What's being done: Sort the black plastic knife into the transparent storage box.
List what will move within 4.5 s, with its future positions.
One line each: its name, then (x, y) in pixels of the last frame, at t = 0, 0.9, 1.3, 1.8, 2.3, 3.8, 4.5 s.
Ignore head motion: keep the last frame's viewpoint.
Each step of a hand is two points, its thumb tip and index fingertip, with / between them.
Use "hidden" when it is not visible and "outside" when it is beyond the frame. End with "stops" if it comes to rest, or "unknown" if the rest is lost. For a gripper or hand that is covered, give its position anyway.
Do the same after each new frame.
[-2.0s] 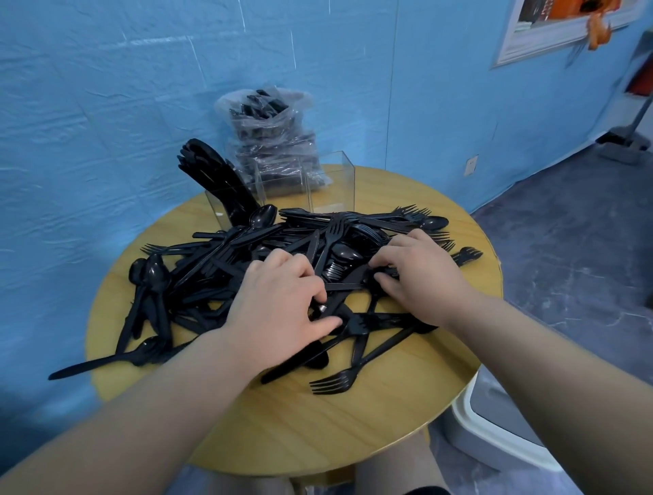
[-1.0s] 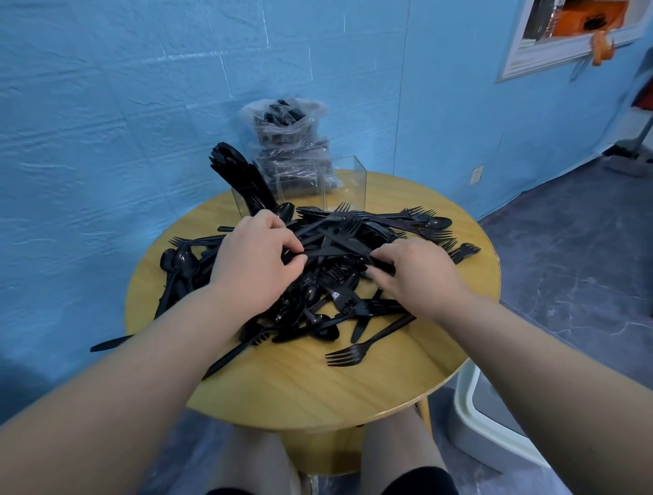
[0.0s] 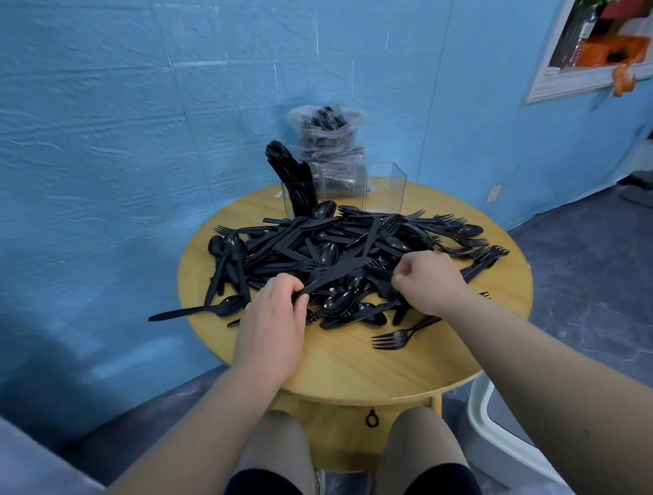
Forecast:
black plastic knife: (320, 280) (335, 252) (365, 244) (381, 258) (371, 254) (301, 168) (301, 168)
black plastic knife: hidden (431, 243) (405, 245) (379, 258) (372, 255) (312, 189) (312, 189)
left hand: (304, 289)/(303, 291) (316, 264)/(318, 250) (349, 240)/(358, 236) (369, 251)/(373, 255) (360, 245)/(362, 252) (280, 200)/(284, 180) (349, 278)/(343, 256)
right hand: (397, 273)/(395, 283) (474, 233)/(471, 230) (450, 233)/(447, 237) (435, 243)/(428, 241) (421, 242)/(413, 234) (309, 150)/(316, 179) (416, 255)/(407, 246)

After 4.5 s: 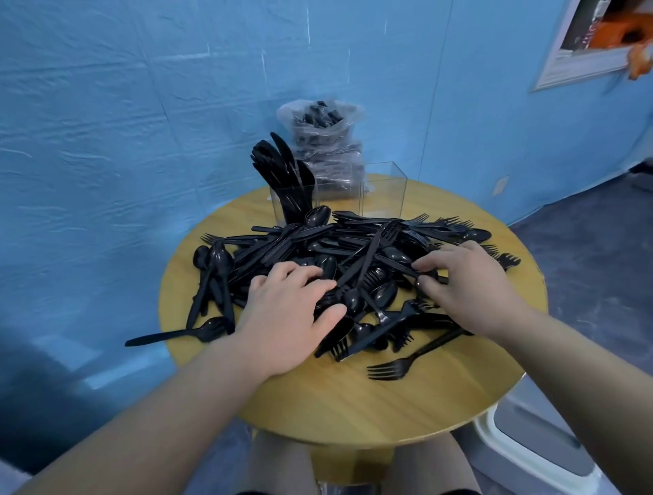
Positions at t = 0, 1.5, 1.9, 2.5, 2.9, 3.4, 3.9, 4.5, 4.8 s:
black plastic knife: hidden hidden hidden hidden hidden hidden (356, 258) (361, 250) (336, 218)
left hand: (343, 299)/(338, 271) (389, 277)/(409, 262) (362, 242)/(368, 227) (340, 225)/(338, 200) (329, 250)/(328, 240) (324, 266)/(325, 236) (352, 257)/(358, 241) (358, 242)/(364, 237) (320, 216)/(326, 210)
right hand: (418, 270)/(408, 259) (466, 252)/(448, 245) (453, 250)/(441, 247) (423, 239)/(416, 239) (364, 261)/(365, 250) (385, 240)/(382, 242) (394, 264)/(407, 268) (385, 252)/(393, 253) (401, 240)/(400, 244)

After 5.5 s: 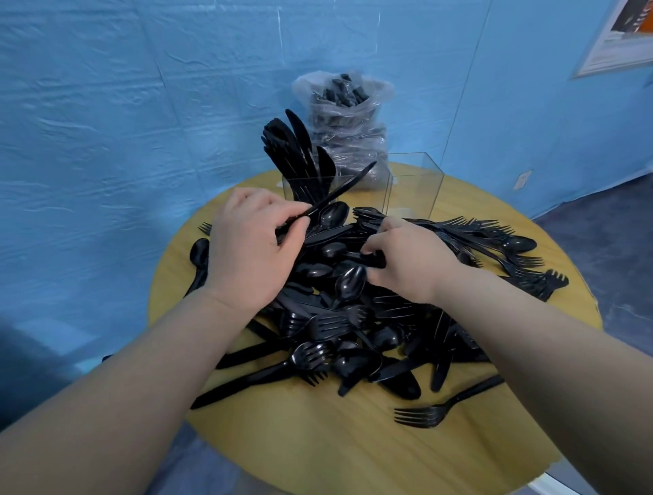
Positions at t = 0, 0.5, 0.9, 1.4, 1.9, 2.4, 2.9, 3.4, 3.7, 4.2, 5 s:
black plastic knife: (329, 199) (339, 179) (333, 209) (378, 195) (364, 229) (338, 250) (353, 223) (338, 221) (349, 230) (365, 136) (304, 168)
black plastic knife: hidden hidden (395, 250) (453, 214) (385, 235) (371, 242) (368, 246) (359, 242) (354, 228) (369, 134) (308, 170)
left hand: (302, 214)/(307, 205) (324, 192)/(330, 183) (311, 217)/(318, 207) (347, 201)/(361, 184) (334, 239)/(354, 218) (327, 260)/(326, 265) (333, 240)/(335, 275) (323, 238)/(327, 283) (334, 249)/(324, 285) (310, 186)/(315, 167) (285, 200)/(291, 166)
right hand: (356, 266)/(357, 244) (360, 255)/(356, 245) (399, 251)/(394, 237) (481, 231)/(477, 227) (414, 248)/(411, 236) (432, 249)/(418, 242) (377, 240)/(392, 233) (375, 226)/(395, 200) (372, 207)/(388, 159) (404, 91)/(401, 84) (309, 166)/(307, 129)

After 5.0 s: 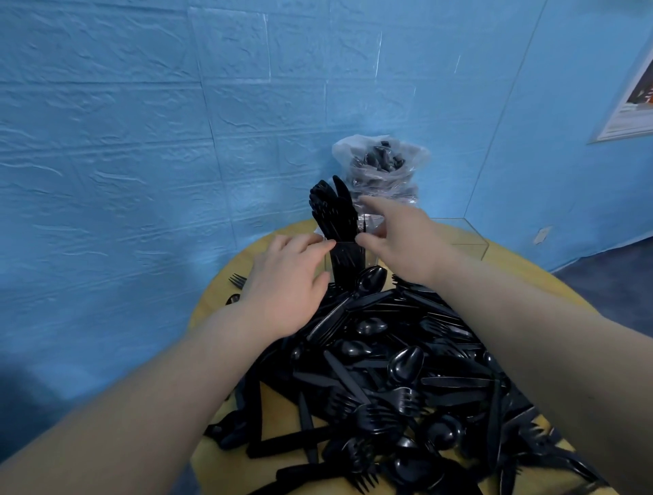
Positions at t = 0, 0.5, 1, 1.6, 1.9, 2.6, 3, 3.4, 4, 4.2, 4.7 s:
black plastic knife: hidden hidden (464, 355) (467, 355) (485, 334) (493, 379) (475, 366) (471, 357) (451, 336) (473, 352) (449, 312)
left hand: (329, 265)/(336, 230) (321, 283)/(328, 255) (418, 432)/(395, 378) (446, 436)/(424, 387) (449, 385)/(429, 327) (474, 387)/(453, 380) (461, 382)/(453, 378) (460, 378)/(450, 371) (446, 358)/(434, 354) (465, 374)/(452, 366) (443, 332)/(433, 313)
right hand: (355, 232)/(354, 195) (375, 253)/(377, 207) (501, 362)/(486, 347) (495, 353)/(477, 339) (551, 354)/(527, 340) (592, 386)/(565, 382) (584, 408)/(569, 400) (586, 440)/(572, 418) (572, 402)/(552, 368) (569, 393)/(555, 356) (562, 373)/(553, 338)

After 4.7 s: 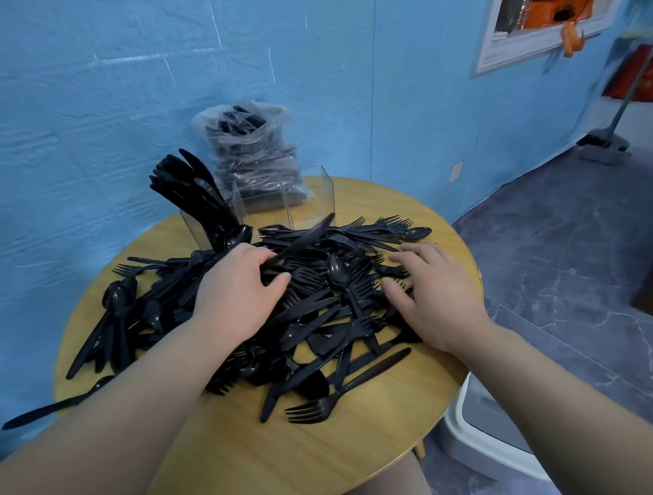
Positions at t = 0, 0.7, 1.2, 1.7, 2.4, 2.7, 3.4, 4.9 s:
black plastic knife: (291, 248) (287, 229) (258, 233) (263, 235) (250, 228) (247, 224) (237, 227) (219, 237)
black plastic knife: hidden hidden (305, 256) (291, 254) (278, 242) (270, 240) (248, 219) (236, 226)
left hand: (287, 266)/(283, 253) (279, 244)/(286, 240) (262, 251)/(261, 248) (254, 251)/(253, 249) (252, 253)/(248, 251) (248, 252)/(243, 251) (224, 243)/(231, 255) (214, 253)/(220, 260)
right hand: (382, 274)/(385, 250) (340, 247)/(344, 220) (356, 246)/(339, 247) (344, 248)/(333, 243) (331, 240)/(331, 246) (352, 240)/(345, 238) (283, 251)/(303, 245) (302, 248)/(303, 245)

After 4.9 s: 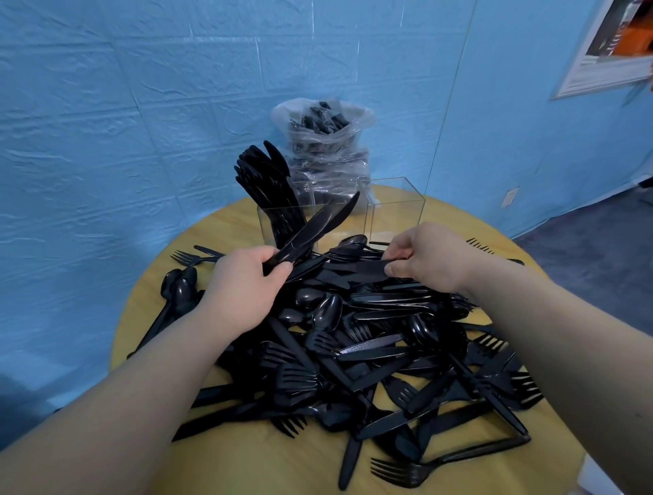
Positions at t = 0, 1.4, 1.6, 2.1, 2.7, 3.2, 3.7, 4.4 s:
black plastic knife: (296, 242) (264, 241) (253, 237) (264, 248) (300, 269) (316, 278) (329, 239) (304, 176)
black plastic knife: (316, 234) (322, 262) (314, 259) (323, 267) (303, 302) (319, 279) (333, 236) (306, 176)
black plastic knife: (359, 267) (330, 267) (321, 266) (326, 272) (309, 304) (323, 281) (336, 239) (308, 178)
left hand: (288, 259)/(292, 267) (263, 277)/(287, 298) (253, 277)/(275, 303) (260, 292)/(266, 318) (264, 282)/(284, 315) (286, 286)/(281, 341) (281, 231)/(271, 295) (260, 230)/(266, 196)
right hand: (381, 267)/(381, 264) (382, 245)/(382, 224) (371, 233)/(378, 212) (364, 216)/(375, 227) (343, 235)/(338, 252) (345, 224)/(341, 239) (345, 205)/(351, 215) (306, 145)/(307, 140)

